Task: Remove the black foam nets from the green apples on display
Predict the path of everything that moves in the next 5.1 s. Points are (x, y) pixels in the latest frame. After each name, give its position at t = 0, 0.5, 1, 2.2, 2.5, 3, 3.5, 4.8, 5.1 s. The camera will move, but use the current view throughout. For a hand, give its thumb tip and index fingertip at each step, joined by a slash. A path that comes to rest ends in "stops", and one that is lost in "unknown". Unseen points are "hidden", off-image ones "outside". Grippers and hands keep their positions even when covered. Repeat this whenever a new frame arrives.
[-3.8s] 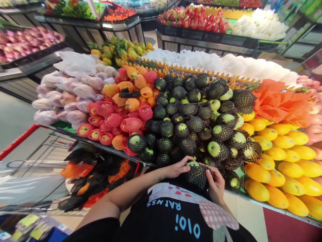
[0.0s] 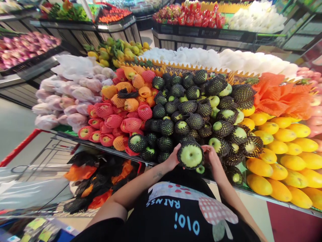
green apple in black foam net: (191, 155) (199, 161) (208, 164) (201, 140) stops
green apple: hidden hidden hidden hidden hidden hidden hidden (162, 111) (145, 97)
left hand: (181, 143)/(189, 146) (194, 156)/(194, 153) (197, 171)/(194, 168) (146, 137)/(149, 140) (144, 122)/(146, 122) (165, 123)/(169, 121) (166, 121)/(169, 121) (160, 119)/(164, 107) (147, 105)/(143, 90)
right hand: (206, 153)/(201, 149) (190, 170)/(204, 149) (199, 173)/(219, 156) (194, 145)/(205, 129) (189, 153)/(205, 142) (187, 157)/(194, 150) (164, 129)/(164, 116) (165, 133)/(166, 122) (161, 133)/(161, 121)

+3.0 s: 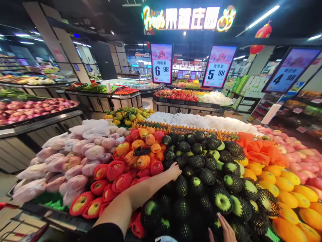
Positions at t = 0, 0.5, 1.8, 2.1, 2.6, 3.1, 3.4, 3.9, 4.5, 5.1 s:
green apple: hidden hidden (175, 167) (166, 157) (188, 203) (222, 241) (206, 218) (191, 223) (191, 221) (194, 227)
black foam net: (142, 151) (142, 151) (142, 151) (142, 151) (142, 151) (142, 150) (162, 162) (174, 194) (170, 193) (180, 212)
left hand: (175, 178)/(179, 176) (175, 176)/(178, 176) (175, 176)/(177, 162) (167, 164)/(164, 151) unknown
right hand: (211, 226)/(218, 214) (177, 187)/(177, 172) (178, 192)/(179, 178) (174, 193)/(173, 177) (183, 211)/(186, 192) (230, 241)/(216, 224) (203, 227)/(207, 210) (195, 237)/(190, 210) (187, 229)/(193, 213) (192, 238)/(195, 220)

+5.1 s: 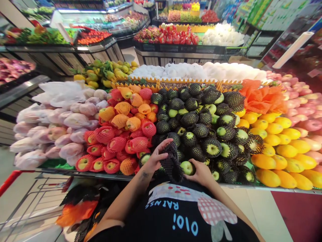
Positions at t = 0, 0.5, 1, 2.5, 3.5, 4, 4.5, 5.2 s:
green apple: (187, 168) (179, 167) hidden (187, 169) (191, 170) (193, 168) (195, 165) (186, 163)
black foam net: (172, 162) (157, 164) (179, 168) (187, 173) (187, 172) (191, 168) (194, 166) (187, 163)
left hand: (168, 155)/(172, 140) (158, 150)/(163, 137) (173, 160)/(180, 145) (184, 169)/(183, 170) (186, 160)/(180, 164) (182, 160)/(185, 154) (192, 182)/(189, 149) (189, 180)/(190, 158)
right hand: (184, 175)/(188, 163) (175, 178)/(180, 164) (186, 171)/(184, 162) (192, 161)/(193, 166) (197, 161)/(192, 162) unknown

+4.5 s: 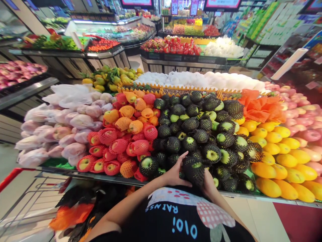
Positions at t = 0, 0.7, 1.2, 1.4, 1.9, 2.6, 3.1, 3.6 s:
green apple: (194, 169) (186, 167) (184, 165) (180, 159) (169, 126) (176, 118) (178, 110) (161, 143)
black foam net: (193, 170) (187, 167) (184, 165) (180, 159) (169, 126) (176, 118) (178, 110) (161, 143)
left hand: (191, 186)/(189, 154) (188, 185)/(189, 163) (187, 181)/(184, 153) (184, 171)/(178, 149) (172, 135)/(164, 122) (179, 121)/(181, 117) (180, 115)/(178, 106) (159, 149)/(166, 135)

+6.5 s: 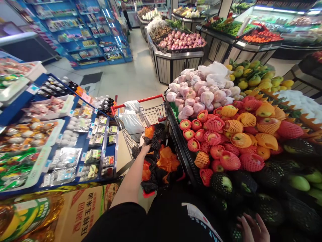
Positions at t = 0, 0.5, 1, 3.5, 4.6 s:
bunch of black foam nets: (153, 140) (150, 126) outside outside outside
left hand: (154, 141)/(152, 139) (159, 125)/(162, 123) (270, 201)/(283, 191) outside outside
right hand: (241, 217)/(256, 213) (251, 237)/(258, 228) outside outside outside

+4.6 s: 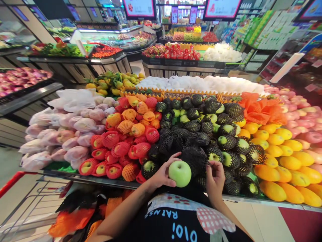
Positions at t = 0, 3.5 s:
black foam net: (196, 160) (193, 173)
left hand: (174, 190)/(182, 164) (184, 188)/(191, 169)
right hand: (208, 164)/(209, 164) (187, 161)/(189, 163)

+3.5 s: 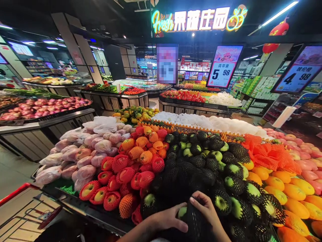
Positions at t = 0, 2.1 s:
green apple: (185, 215) (194, 206)
black foam net: (196, 216) (189, 205)
left hand: (186, 234)/(194, 212) (186, 232)/(185, 185)
right hand: (190, 198)/(192, 203) (199, 210)/(196, 202)

